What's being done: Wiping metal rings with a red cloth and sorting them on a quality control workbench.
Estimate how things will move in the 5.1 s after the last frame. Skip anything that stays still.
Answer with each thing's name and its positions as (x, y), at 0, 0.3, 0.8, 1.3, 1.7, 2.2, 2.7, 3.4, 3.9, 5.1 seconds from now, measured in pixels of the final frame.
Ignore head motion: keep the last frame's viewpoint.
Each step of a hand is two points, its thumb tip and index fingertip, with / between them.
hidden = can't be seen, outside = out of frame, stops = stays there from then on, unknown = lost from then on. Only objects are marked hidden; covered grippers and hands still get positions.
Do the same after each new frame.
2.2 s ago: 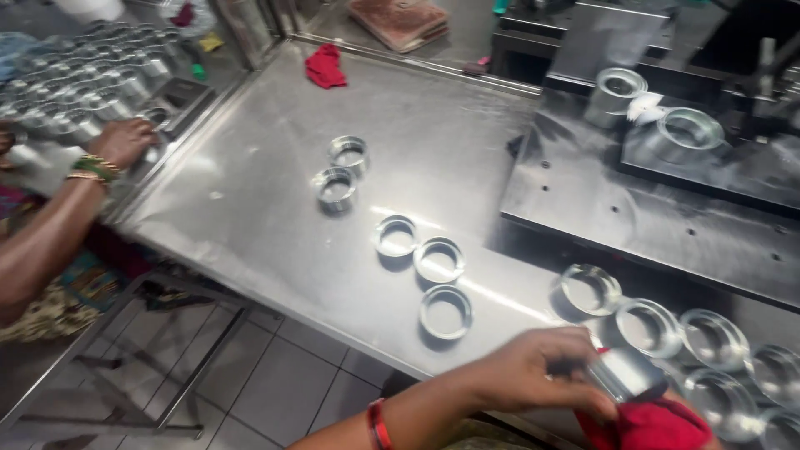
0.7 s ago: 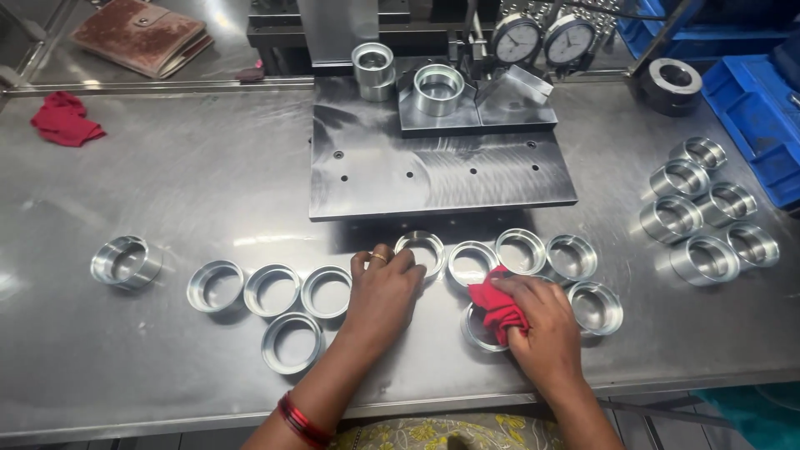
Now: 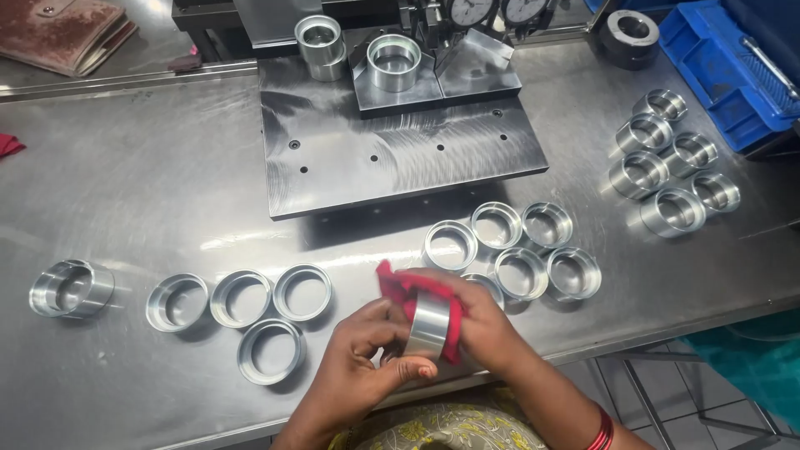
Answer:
red wiping cloth: (419, 300) (390, 329) (486, 325) (483, 300) (493, 265) (529, 262) (459, 304) (499, 299) (502, 262) (463, 305)
shiny metal ring: (428, 328) (391, 350) (418, 290) (376, 299) (350, 312) (326, 323) stops
shiny metal ring: (450, 246) (450, 246) (450, 246) (450, 246) (450, 246) (425, 262) (432, 293) (426, 255) (389, 262) (379, 231)
shiny metal ring: (485, 291) (485, 291) (485, 291) (485, 291) (485, 291) (485, 291) (485, 291) (485, 291) (485, 291) (446, 291)
left hand: (432, 374)/(428, 355) (422, 358)/(418, 325) (379, 312)/(400, 278) (345, 278)/(389, 240) (386, 324)/(392, 302) (428, 282)/(419, 272) (438, 321)/(423, 315) (391, 280)/(409, 245) (379, 253)/(399, 218) (448, 343)/(439, 328)
right hand: (421, 327)/(408, 285) (398, 341)/(374, 310) (474, 342)/(455, 275) (477, 312)/(465, 282) (508, 275)/(487, 245) (529, 270)/(521, 231) (449, 302)/(408, 262) (482, 303)/(466, 254) (491, 276)/(481, 231) (423, 319)/(417, 271)

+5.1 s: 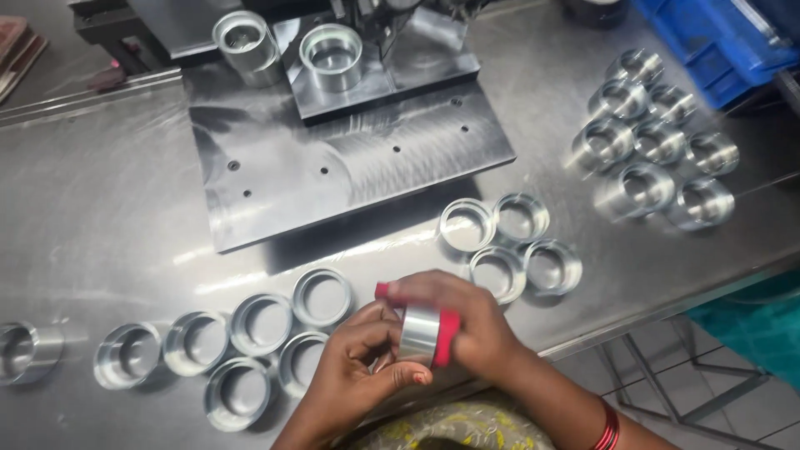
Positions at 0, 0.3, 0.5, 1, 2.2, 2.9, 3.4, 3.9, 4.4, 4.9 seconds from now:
red wiping cloth: (445, 331) (406, 318) (445, 333) (467, 347) (515, 267) (471, 313) (458, 320) (524, 329) (496, 291) (599, 283)
shiny metal ring: (466, 226) (466, 226) (466, 226) (466, 226) (466, 226) (446, 307) (442, 335) (447, 285) (411, 283) (381, 275)
shiny metal ring: (419, 335) (401, 347) (419, 316) (412, 294) hidden (367, 334) stops
left hand: (431, 377)/(422, 356) (422, 357)/(419, 340) (430, 366)/(421, 346) (378, 321)/(388, 254) (407, 346)/(410, 279) (460, 328)/(446, 312) (455, 373)/(412, 356) (403, 309)/(424, 264) (425, 320)/(402, 234) (491, 312)/(488, 307)
right hand: (403, 349)/(389, 301) (403, 356)/(379, 320) (421, 319)/(403, 281) (458, 341)/(451, 287) (535, 277)/(514, 220) (462, 320)/(447, 264) (426, 357)/(409, 320) (497, 323)/(481, 280) (507, 303)/(480, 260) (628, 294)/(611, 215)

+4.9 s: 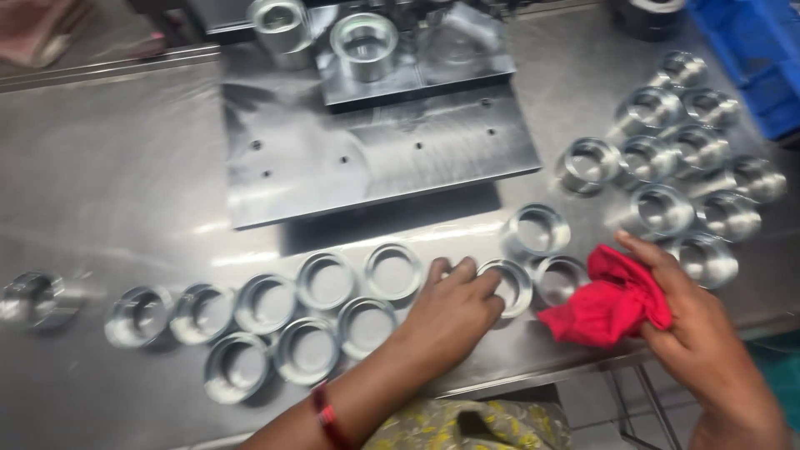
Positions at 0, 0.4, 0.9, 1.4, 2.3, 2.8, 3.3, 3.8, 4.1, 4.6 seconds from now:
red wiping cloth: (606, 302) (482, 334) (497, 342) (535, 360) (601, 324) (617, 312) (584, 351) (523, 345) (541, 386) (527, 398)
shiny metal ring: (561, 280) (561, 280) (561, 280) (561, 280) (561, 280) (561, 280) (548, 334) (505, 365) (499, 336) (461, 321)
shiny metal ring: (506, 289) (475, 346) (476, 347) (460, 319) (401, 379) (428, 303) (445, 259) stops
left hand: (492, 320)/(489, 315) (473, 366)/(464, 343) (467, 384)/(440, 365) (415, 330)/(435, 332) (306, 417)/(467, 271) (480, 337)/(467, 324) (552, 356)/(542, 336) (512, 392)/(489, 368) (493, 389)/(483, 366) (412, 293)/(463, 248)
right hand: (635, 317)/(626, 234) (446, 345)/(436, 309) (459, 343)/(438, 306) (511, 340)/(487, 305) (613, 334)/(589, 271) (633, 326)/(640, 262) (557, 336)/(554, 306) (495, 369)/(484, 334) (541, 360)/(509, 305) (519, 407)/(495, 352)

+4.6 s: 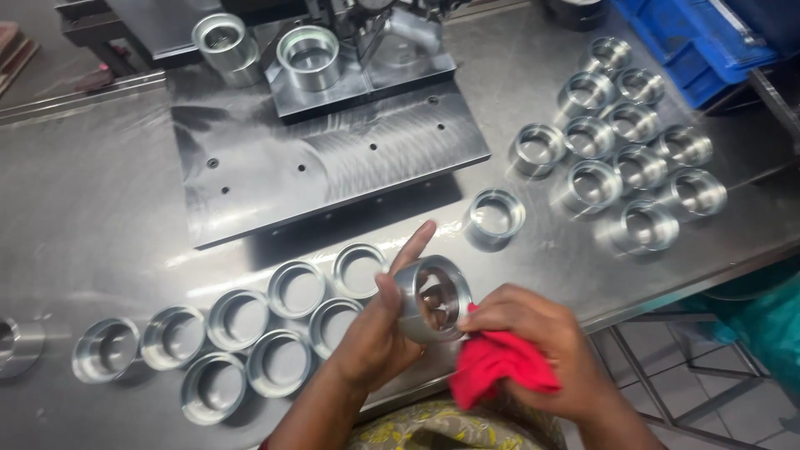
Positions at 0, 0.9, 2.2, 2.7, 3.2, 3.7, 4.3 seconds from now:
red wiping cloth: (500, 365) (542, 292) (566, 351) (566, 335) (505, 311) (417, 325) (298, 345)
shiny metal ring: (106, 350) (106, 350) (106, 350) (106, 350) (106, 350) (153, 319) outside
shiny metal ring: (172, 337) (172, 337) (172, 337) (172, 337) (172, 337) (217, 313) (15, 395)
shiny metal ring: (214, 387) (214, 387) (214, 387) (214, 387) (214, 387) (240, 371) outside
shiny metal ring: (239, 320) (239, 320) (239, 320) (239, 320) (239, 320) (279, 301) (82, 370)
shiny metal ring: (298, 289) (298, 289) (298, 289) (298, 289) (298, 289) (341, 278) (132, 325)
shiny metal ring: (360, 270) (360, 270) (360, 270) (360, 270) (351, 272) (388, 275) (190, 314)
shiny metal ring: (495, 217) (502, 215) (498, 297) (453, 308) (413, 252) (352, 254) (282, 256)
shiny metal ring: (432, 299) (423, 339) (423, 339) (428, 328) (432, 317) (334, 354) (197, 404)
left hand: (375, 271)/(432, 231) (484, 238)/(486, 232) (453, 296)/(471, 282) (435, 290)/(482, 246) (435, 337)/(417, 269) (384, 345)/(368, 277) (200, 408)/(141, 328)
right hand: (495, 376)/(466, 324) (548, 300)/(533, 253) (553, 350)/(531, 304) (541, 335)/(541, 297) (512, 317)/(480, 263) (471, 211)/(456, 201) (293, 327)/(238, 298)

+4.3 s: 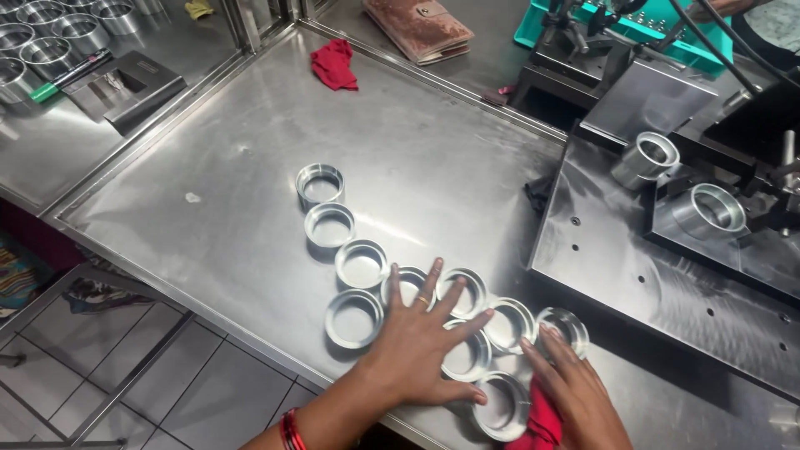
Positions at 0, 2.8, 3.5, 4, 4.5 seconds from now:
shiny metal ring: hidden outside outside (666, 395) (799, 398)
left hand: (485, 405)/(492, 311) (521, 346)/(535, 334) outside (617, 418)/(617, 401) outside
right hand: (537, 397)/(525, 339) outside outside outside outside

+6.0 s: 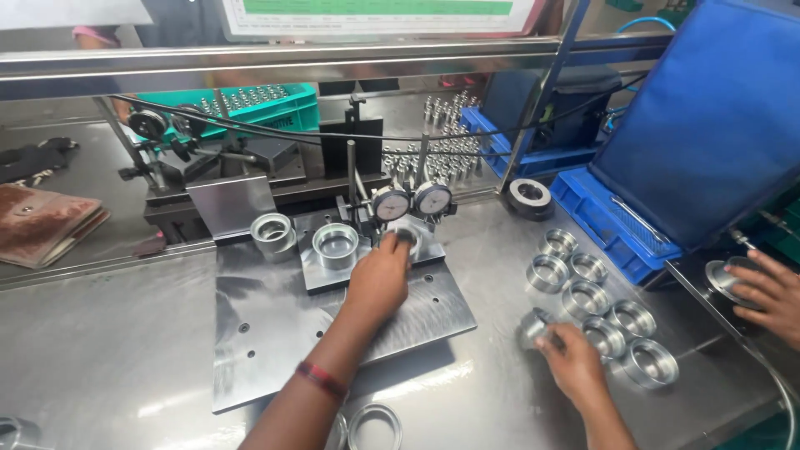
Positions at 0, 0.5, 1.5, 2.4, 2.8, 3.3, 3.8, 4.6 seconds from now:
shiny metal ring: (402, 239) outside hidden hidden hidden hidden hidden hidden
shiny metal ring: (535, 329) (404, 245) (420, 302) hidden hidden hidden hidden hidden
shiny metal ring: (548, 273) (548, 273) (484, 264) (400, 227) (400, 225) (404, 399) (375, 396) (375, 396)
shiny metal ring: (602, 337) (602, 337) (602, 337) (555, 320) (532, 311) (401, 227) (395, 222) (431, 433)
shiny metal ring: (585, 297) (585, 297) (585, 297) (585, 297) (585, 297) (585, 297) (516, 266) (410, 224)
left hand: (401, 272)/(403, 245) outside (411, 342)/(416, 327) (372, 424)/(365, 409) (402, 263)/(400, 233) (390, 429)/(394, 414) (407, 296)/(409, 268) outside
right hand: (535, 341)/(545, 329) (407, 271)/(406, 261) (481, 291)/(482, 277) (527, 308)/(544, 293) (523, 325)/(537, 312) (404, 253)/(398, 242) (507, 293)/(516, 270) (409, 250)/(403, 237)

